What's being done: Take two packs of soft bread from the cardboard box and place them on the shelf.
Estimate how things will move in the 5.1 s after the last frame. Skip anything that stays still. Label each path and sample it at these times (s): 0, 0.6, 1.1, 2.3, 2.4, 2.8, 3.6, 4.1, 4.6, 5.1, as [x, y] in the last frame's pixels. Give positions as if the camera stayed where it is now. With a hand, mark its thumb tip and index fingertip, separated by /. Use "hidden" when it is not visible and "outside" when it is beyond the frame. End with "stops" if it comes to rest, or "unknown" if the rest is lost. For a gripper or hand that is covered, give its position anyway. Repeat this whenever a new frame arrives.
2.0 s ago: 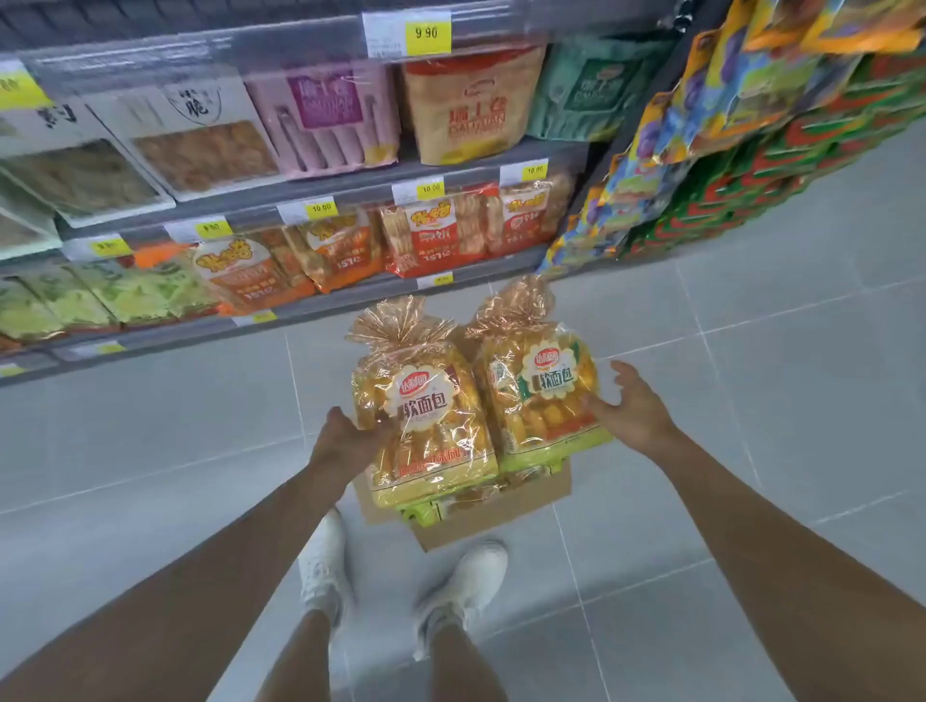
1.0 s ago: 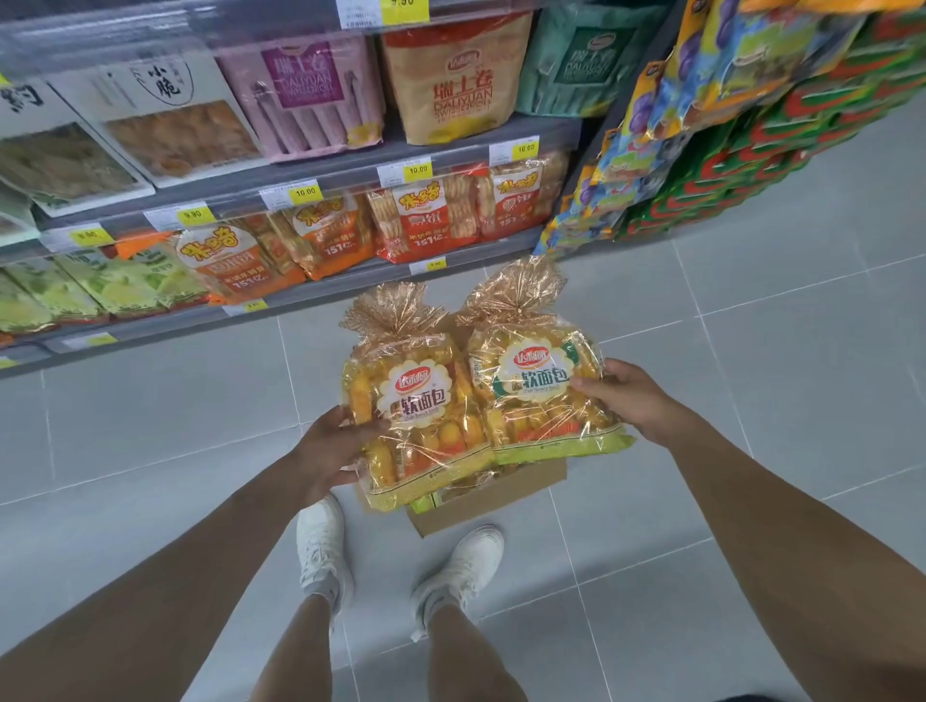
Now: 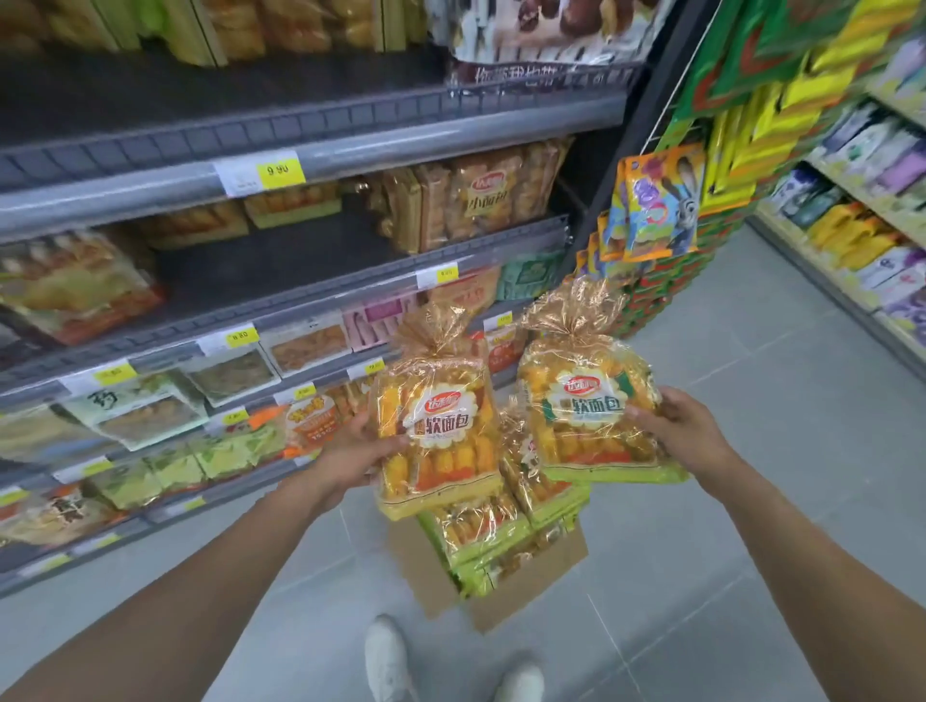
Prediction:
tied bag of soft bread with yellow trim: [437, 430] [239, 507] outside [19, 397] [37, 394] [135, 374] [167, 396] stops
tied bag of soft bread with green trim: [593, 410] [509, 451] [265, 498] [233, 341] [250, 340] [282, 338] [323, 268] [299, 214] [291, 217] [295, 204]
left hand: [413, 439]/[396, 418] [201, 524]/[186, 474] outside outside [21, 412]/[1, 360] [114, 376]/[106, 354] [142, 393]/[137, 374] stops
right hand: [626, 413]/[630, 409] [557, 449]/[583, 391] [347, 468]/[365, 428] [258, 347]/[292, 294] [275, 346]/[300, 296] [288, 348]/[318, 307] [338, 276]/[332, 269] [307, 228]/[317, 210] [293, 243]/[314, 219] [293, 249]/[297, 232]

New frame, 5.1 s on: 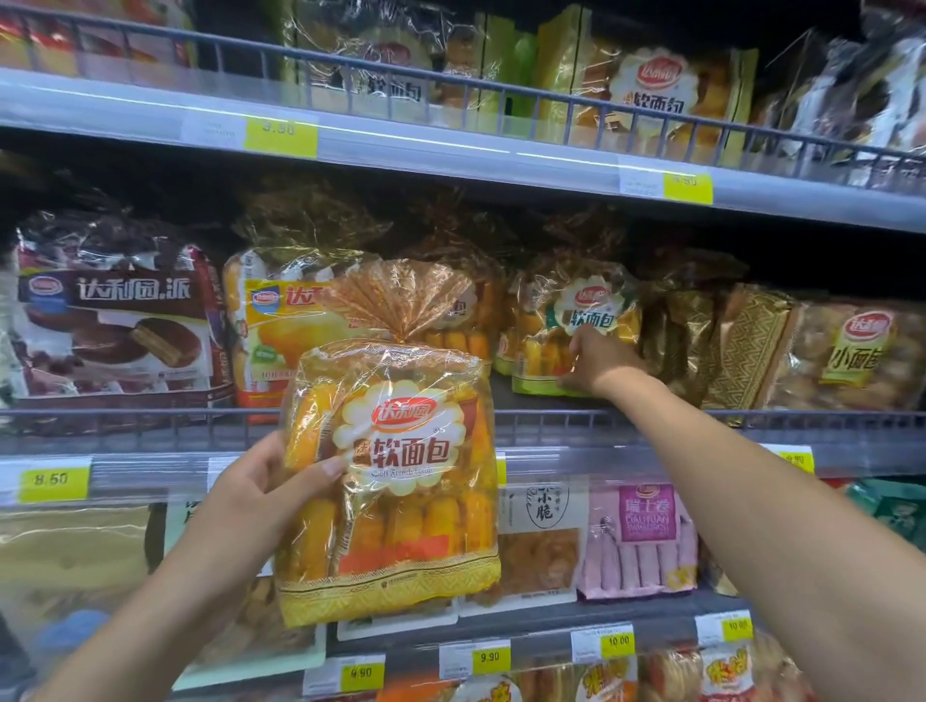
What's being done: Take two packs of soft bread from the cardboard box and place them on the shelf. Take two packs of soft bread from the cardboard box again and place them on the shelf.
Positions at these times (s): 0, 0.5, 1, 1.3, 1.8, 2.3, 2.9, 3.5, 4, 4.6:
tied bag of soft bread with yellow trim: [391, 475] [437, 453] [515, 373] [526, 335] [485, 316] [472, 327] [457, 318] [465, 307] stops
left hand: [342, 460]/[346, 441] [383, 433]/[384, 416] [468, 338]/[462, 369] [451, 337]/[447, 327] [421, 362]/[415, 318] [422, 377]/[450, 370] [424, 375]/[435, 325] [744, 529]/[727, 471] outside outside
right hand: [558, 379]/[573, 355] [576, 352]/[563, 348] [578, 381]/[579, 401] [584, 340]/[575, 361] [533, 326]/[551, 317] [504, 388]/[511, 366] [471, 385]/[467, 344] [866, 530]/[859, 488] outside outside

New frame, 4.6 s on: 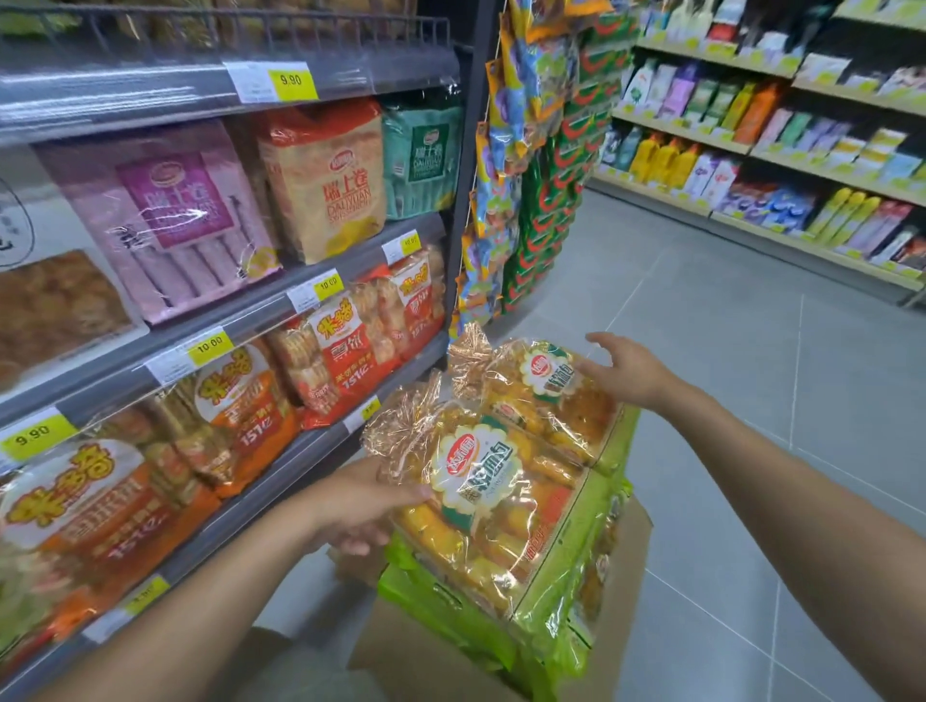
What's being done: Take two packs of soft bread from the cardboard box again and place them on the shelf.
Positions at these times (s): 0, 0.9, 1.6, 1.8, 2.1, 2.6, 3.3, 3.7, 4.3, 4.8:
tied bag of soft bread with green trim: [495, 502] [475, 484] [422, 407] [348, 342] [132, 226] hidden hidden hidden hidden hidden
tied bag of soft bread with green trim: [558, 400] [573, 404] [569, 328] [531, 270] [453, 174] [91, 13] outside outside outside outside
left hand: [436, 486]/[397, 466] [436, 492]/[407, 457] [392, 414]/[353, 332] [311, 347]/[289, 269] [107, 239]/[41, 131] unknown
right hand: [574, 362]/[589, 341] [572, 372]/[598, 381] [593, 295]/[604, 287] [571, 241]/[583, 243] [493, 146]/[515, 153] outside outside outside outside outside

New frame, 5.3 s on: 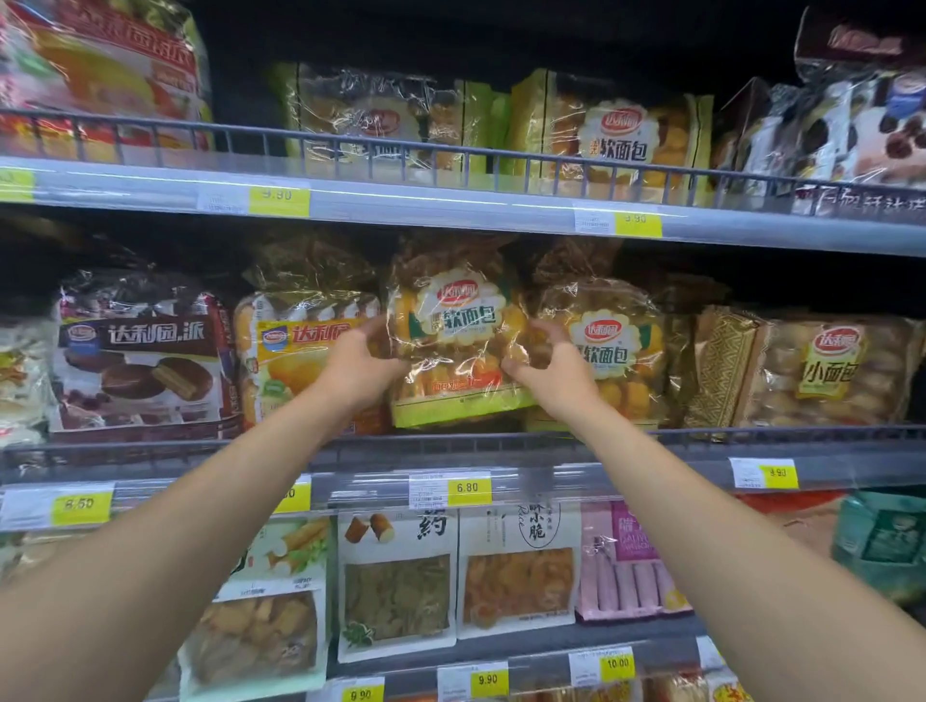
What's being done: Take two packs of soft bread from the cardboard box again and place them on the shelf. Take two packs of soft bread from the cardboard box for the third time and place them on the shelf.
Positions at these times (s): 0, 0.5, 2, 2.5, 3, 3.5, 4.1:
left hand: [406, 366]/[392, 319] [390, 373]/[402, 323] outside outside outside outside outside
right hand: [503, 357]/[531, 319] [493, 377]/[530, 328] outside outside outside outside outside

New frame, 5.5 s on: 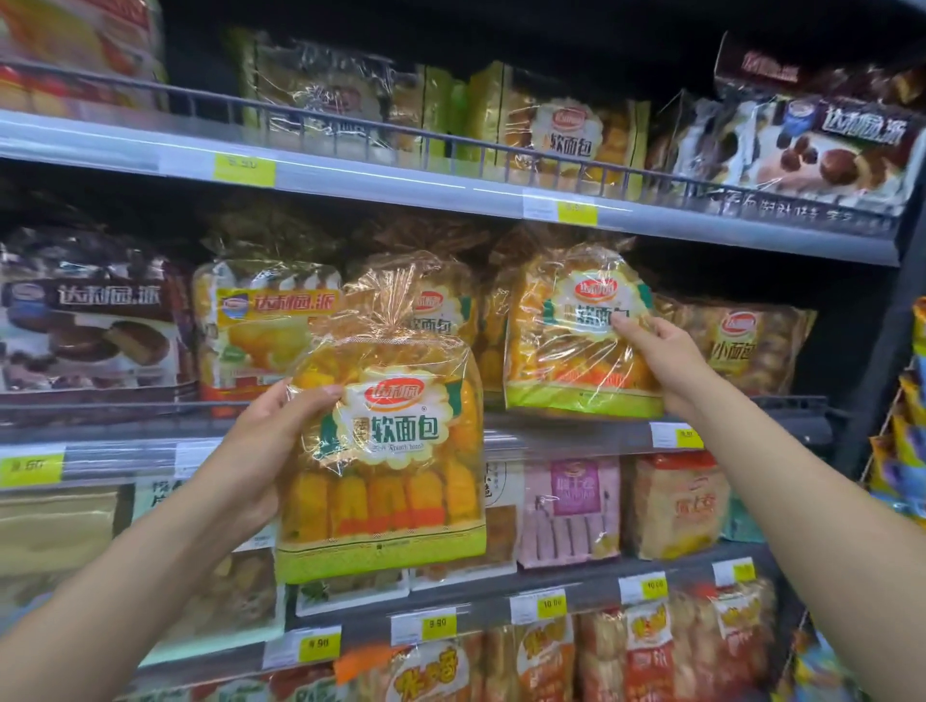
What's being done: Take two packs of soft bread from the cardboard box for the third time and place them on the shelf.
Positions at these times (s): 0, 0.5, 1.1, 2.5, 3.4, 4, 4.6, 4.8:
tied bag of soft bread with green trim: [383, 449] [353, 446] [373, 446] [426, 343] [422, 324] [423, 337] stops
tied bag of soft bread with green trim: [582, 333] [564, 317] [555, 338] [574, 347] stops
left hand: [346, 387]/[341, 385] [309, 386]/[312, 381] [329, 387]/[333, 381] [381, 349]/[341, 304] [382, 339]/[349, 290] [384, 353]/[357, 312] [484, 388]/[468, 316] [580, 454]/[572, 386]
right hand: [609, 307]/[613, 315] [582, 289]/[617, 292] [567, 347]/[588, 329] [481, 348]/[495, 336] [462, 334]/[499, 309] [464, 354]/[498, 312] [559, 394]/[573, 357] [638, 438]/[653, 401]

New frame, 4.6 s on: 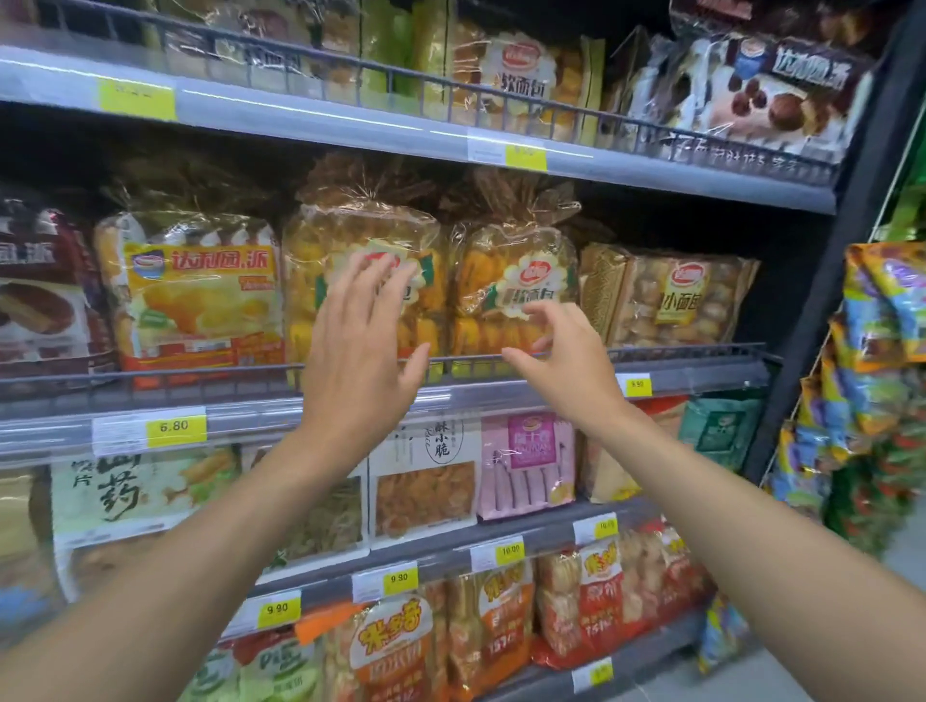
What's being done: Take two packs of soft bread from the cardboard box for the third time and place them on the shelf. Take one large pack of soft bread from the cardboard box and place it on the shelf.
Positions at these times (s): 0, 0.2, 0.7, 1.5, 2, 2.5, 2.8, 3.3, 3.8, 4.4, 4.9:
left hand: [427, 342]/[405, 265] [527, 404]/[518, 337] outside/[666, 680] outside outside outside/[696, 663] [803, 537]/[750, 489] outside outside outside outside
right hand: [506, 346]/[520, 308] [584, 386]/[599, 349] outside outside outside outside outside outside outside outside outside

